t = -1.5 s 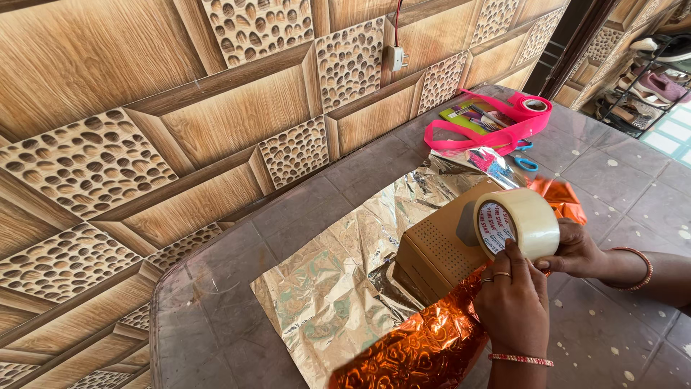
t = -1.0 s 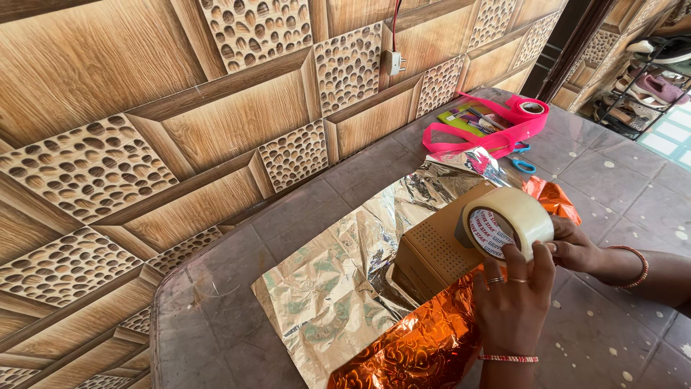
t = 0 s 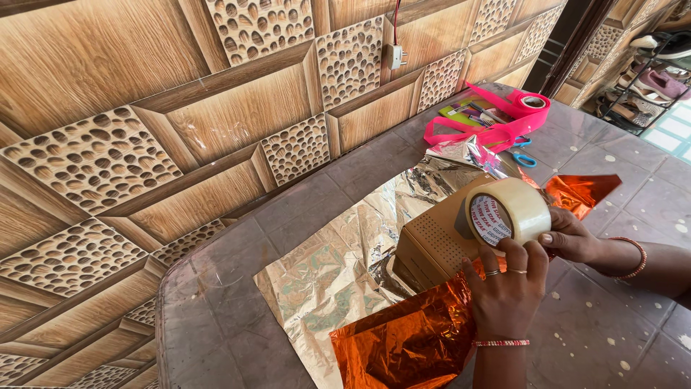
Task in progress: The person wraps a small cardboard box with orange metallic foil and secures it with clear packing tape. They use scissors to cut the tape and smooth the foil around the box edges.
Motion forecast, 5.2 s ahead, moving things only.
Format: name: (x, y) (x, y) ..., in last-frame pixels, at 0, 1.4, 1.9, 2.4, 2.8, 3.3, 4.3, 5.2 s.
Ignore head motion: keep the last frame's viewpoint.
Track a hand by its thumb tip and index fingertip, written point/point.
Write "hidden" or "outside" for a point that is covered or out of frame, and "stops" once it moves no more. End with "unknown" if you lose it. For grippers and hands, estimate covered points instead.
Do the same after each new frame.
blue-handled scissors: (519, 151) (549, 162) (604, 153) (584, 245) (581, 243) (578, 241) (581, 234) (587, 242)
left hand: (537, 252)/(522, 242) (530, 251)/(510, 246) (532, 253)/(512, 249) (536, 254)/(514, 256) (544, 255)/(519, 257) (541, 256)/(517, 256) (538, 251)/(517, 244) (543, 254)/(516, 251)
right hand: (542, 235)/(523, 227) (534, 164)/(529, 158) (616, 142)/(608, 142) (602, 244)/(579, 234) (601, 240)/(583, 224) (596, 241)/(585, 226) (595, 227)/(581, 212) (595, 256)/(591, 238)

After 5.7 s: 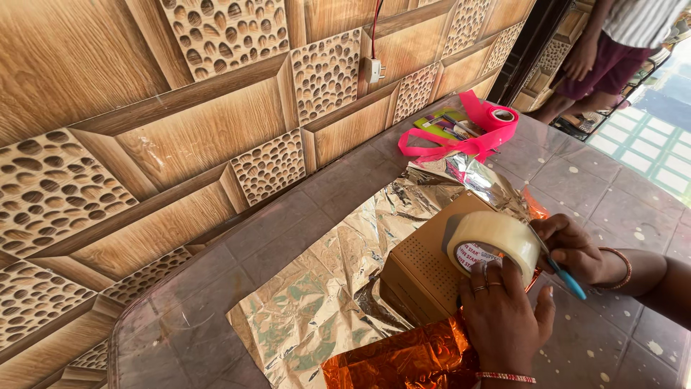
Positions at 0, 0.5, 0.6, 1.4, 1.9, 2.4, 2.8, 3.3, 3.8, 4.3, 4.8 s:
blue-handled scissors: (555, 266) (549, 278) (547, 274) (548, 277) (551, 286) (545, 283) (554, 258) (554, 262) (548, 256) (546, 260) (549, 264)
left hand: (546, 287)/(506, 263) (572, 291)/(495, 258) (568, 290)/(493, 257) (551, 290)/(496, 265) (573, 302)/(496, 262) (579, 307)/(497, 263) (524, 283)/(494, 260) (516, 287)/(492, 258) (525, 278)/(500, 270) (521, 280)/(498, 268) (519, 281)/(497, 268)
right hand: (559, 253)/(544, 240) (550, 271)/(543, 236) (547, 267)/(542, 237) (559, 262)/(556, 248) (563, 270)/(549, 259) (550, 279)/(536, 262) (548, 252)/(540, 247) (546, 265)/(535, 252) (546, 265)/(540, 250) (545, 268)/(538, 253) (543, 270)/(537, 255)

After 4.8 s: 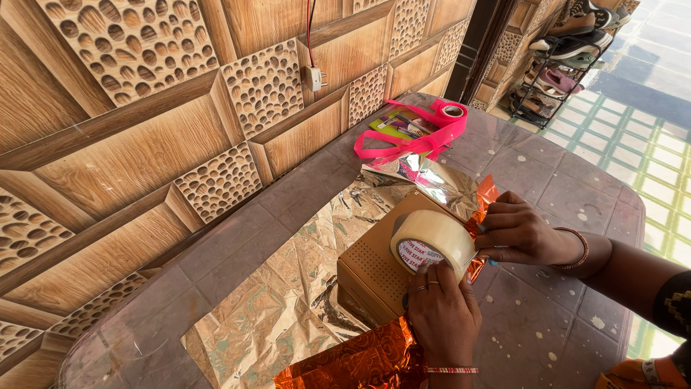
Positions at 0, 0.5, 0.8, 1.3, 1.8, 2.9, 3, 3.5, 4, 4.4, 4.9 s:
blue-handled scissors: (489, 254) (531, 143) (531, 159) (502, 248) (499, 255) (501, 254) (499, 255) (498, 257) (503, 252) (502, 255) (503, 246)
left hand: (464, 273)/(444, 263) (465, 271)/(444, 264) (467, 268)/(449, 266) (470, 269)/(448, 264) (466, 270)/(446, 266) (463, 267)/(445, 267) (464, 266)/(446, 270) (459, 268)/(443, 269) (465, 266)/(442, 260) (464, 266)/(443, 259) (469, 273)/(446, 246)
right hand: (483, 261)/(478, 247) (526, 121)/(532, 123) (517, 149)/(516, 149) (487, 249)/(489, 238) (487, 255)/(485, 242) (488, 254)/(487, 246) (486, 256)/(485, 246) (483, 255)/(479, 244) (487, 248)/(482, 238) (488, 252)/(485, 241) (493, 245)/(487, 235)

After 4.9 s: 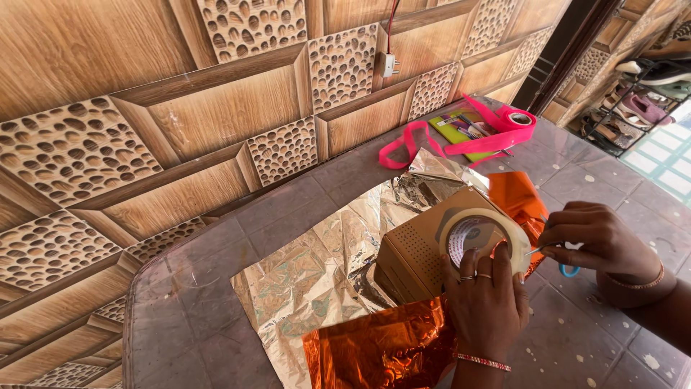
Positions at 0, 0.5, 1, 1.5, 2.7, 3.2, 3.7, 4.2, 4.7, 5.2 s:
roll of clear packing tape: (484, 241) (496, 255) (491, 255) (491, 258) (493, 257) (491, 259) (495, 259) (501, 252) (497, 256) (494, 256)
blue-handled scissors: (559, 256) (564, 253) (566, 251) (563, 251) (565, 257) (566, 257) (568, 253) (577, 258) (588, 259) (575, 261)
left hand: (518, 275)/(499, 243) (549, 294)/(511, 253) (530, 289)/(513, 247) (530, 292)/(512, 247) (534, 292)/(513, 246) (531, 291)/(512, 247) (534, 300)/(522, 254) (545, 282)/(481, 232) (531, 281)/(494, 238) (530, 282)/(494, 238)
right hand: (548, 253)/(544, 242) (555, 260)/(553, 245) (556, 264)/(554, 246) (555, 266)/(553, 248) (550, 265)/(550, 259) (550, 265)/(552, 256) (554, 256)/(544, 238) (546, 263)/(541, 248) (564, 256)/(554, 250) (559, 260)/(553, 245)

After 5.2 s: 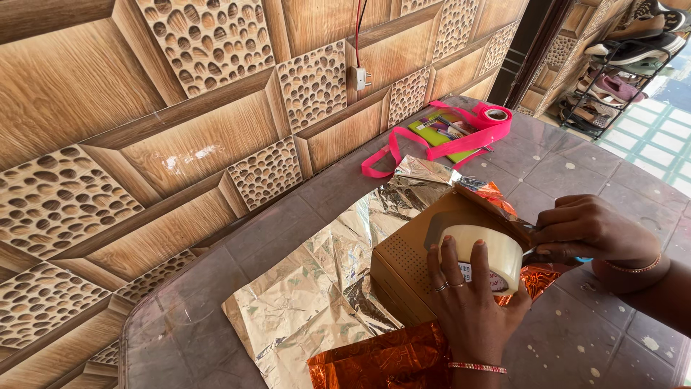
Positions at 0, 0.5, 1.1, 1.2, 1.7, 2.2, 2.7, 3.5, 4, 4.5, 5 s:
left hand: (518, 280)/(477, 240) (522, 283)/(497, 240) (519, 281)/(481, 242) (518, 280)/(480, 243) (518, 279)/(479, 242) (518, 278)/(476, 242) (524, 288)/(493, 246) (518, 283)/(495, 249) (515, 284)/(495, 251) (532, 290)/(484, 241) (523, 288)/(476, 236)
right hand: (544, 254)/(536, 240) (530, 250)/(526, 238) (537, 256)/(531, 244) (539, 257)/(530, 244) (539, 256)/(534, 243) (535, 257)/(539, 242) (537, 235)/(532, 231) (537, 264)/(533, 246) (532, 249)/(515, 243) (540, 277)/(518, 259) (545, 269)/(521, 261)

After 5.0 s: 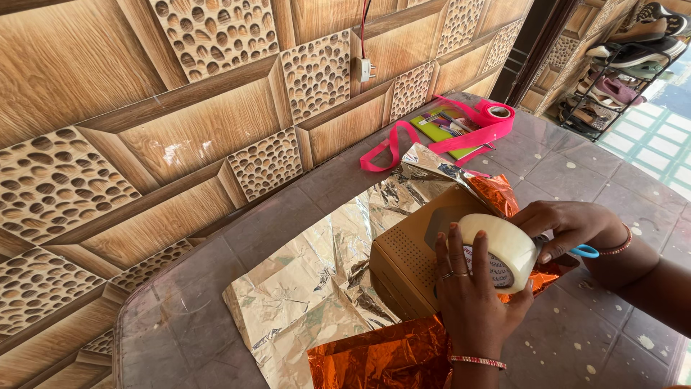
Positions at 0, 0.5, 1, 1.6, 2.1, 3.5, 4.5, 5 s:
roll of clear packing tape: (493, 252) (491, 251) (488, 249) (484, 241) (483, 242) (472, 238) (488, 238) (487, 238)
blue-handled scissors: (567, 246) (570, 241) (563, 241) (560, 248) (558, 245) (552, 238) (564, 232) (563, 233)
left hand: (523, 283)/(478, 231) (525, 279)/(476, 230) (527, 274)/(468, 230) (518, 267)/(491, 234) (514, 272)/(497, 234) (513, 263)/(496, 257) (520, 271)/(494, 251) (519, 274)/(498, 257)
right hand: (545, 265)/(521, 257) (533, 254)/(525, 251) (535, 256)/(516, 250) (531, 268)/(523, 257) (533, 269)/(526, 256) (518, 261)/(506, 250) (540, 255)/(531, 249) (539, 260)/(524, 250)

